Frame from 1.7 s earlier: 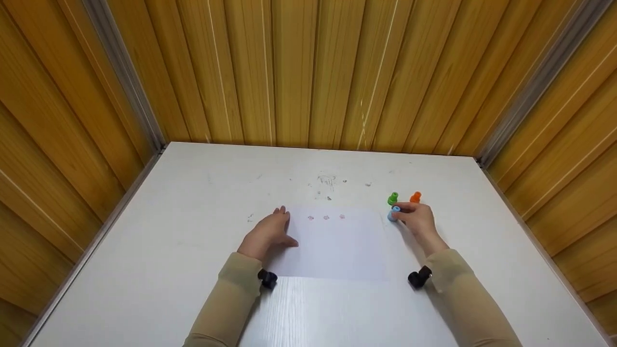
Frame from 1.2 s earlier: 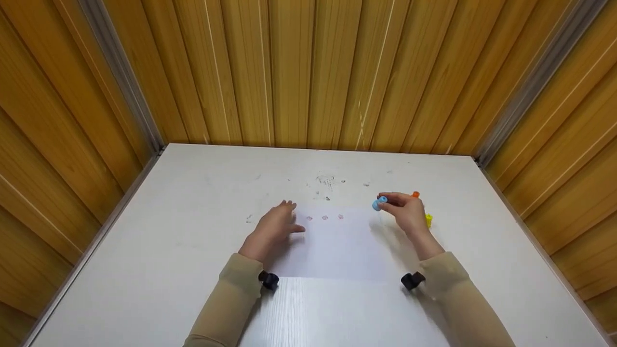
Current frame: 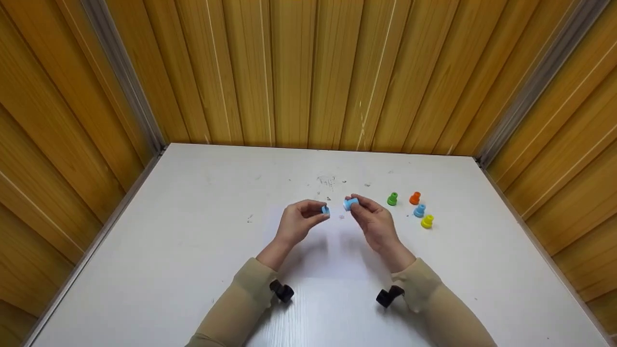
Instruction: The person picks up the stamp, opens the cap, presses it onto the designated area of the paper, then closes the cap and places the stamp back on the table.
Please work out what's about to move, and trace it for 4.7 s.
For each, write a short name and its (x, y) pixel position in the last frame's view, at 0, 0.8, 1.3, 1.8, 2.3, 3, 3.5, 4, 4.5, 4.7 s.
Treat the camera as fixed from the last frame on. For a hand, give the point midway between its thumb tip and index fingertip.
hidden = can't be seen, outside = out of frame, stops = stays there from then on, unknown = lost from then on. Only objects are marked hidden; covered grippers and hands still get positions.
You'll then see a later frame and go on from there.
light blue stamp: (351, 203) (361, 211) (358, 214) (358, 214) (358, 214) (352, 200) (337, 212) (335, 214) (347, 206) (364, 203)
light blue stamp cap: (326, 210) (299, 201) (299, 201) (300, 202) (299, 201) (315, 207) (326, 214) (328, 216) (341, 208) (358, 205)
left hand: (333, 214) (307, 205) (308, 205) (309, 206) (307, 205) (323, 210) (334, 219) (336, 220) (319, 215) (303, 220)
right hand: (356, 204) (364, 214) (362, 219) (362, 220) (362, 218) (355, 202) (340, 214) (338, 217) (352, 208) (369, 204)

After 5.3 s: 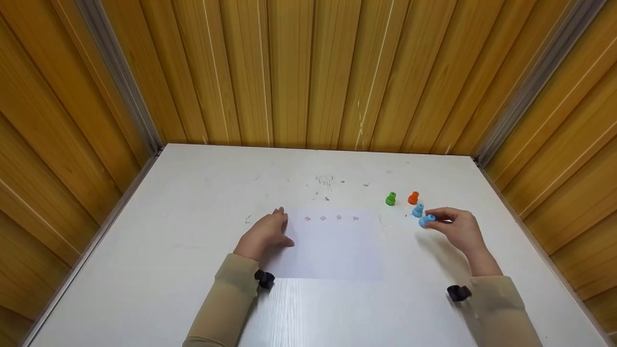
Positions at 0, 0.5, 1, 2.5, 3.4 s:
light blue stamp: (427, 221) (433, 233) stops
light blue stamp cap: (423, 223) (432, 237) stops
green stamp cap: (389, 203) (389, 203) (389, 203) (388, 202) (377, 197)
right hand: (430, 221) (436, 235) (436, 236) (395, 198) (387, 193)

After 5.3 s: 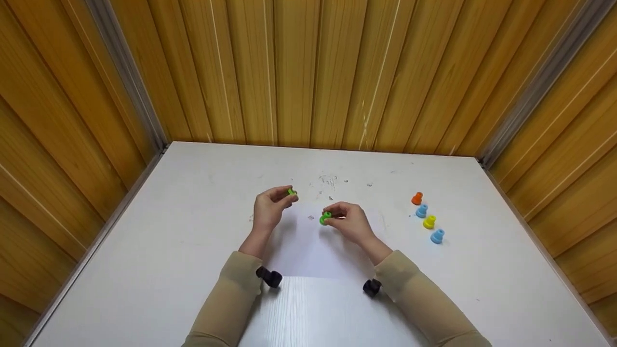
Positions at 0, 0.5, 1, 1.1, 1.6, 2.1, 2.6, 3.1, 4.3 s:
green stamp: (325, 218) (322, 228) (322, 228) (322, 229) (322, 229) (336, 199) (332, 208) (330, 210) (401, 221)
green stamp cap: (292, 193) (292, 193) (291, 193) (291, 194) (291, 194) (298, 194) (320, 208) (324, 212) (395, 223)
left hand: (300, 195) (300, 195) (300, 196) (299, 196) (300, 197) (307, 197) (328, 212) (330, 216) (298, 231)
right hand: (329, 220) (326, 232) (326, 234) (326, 233) (326, 234) (337, 204) (337, 210) (335, 213) (406, 223)

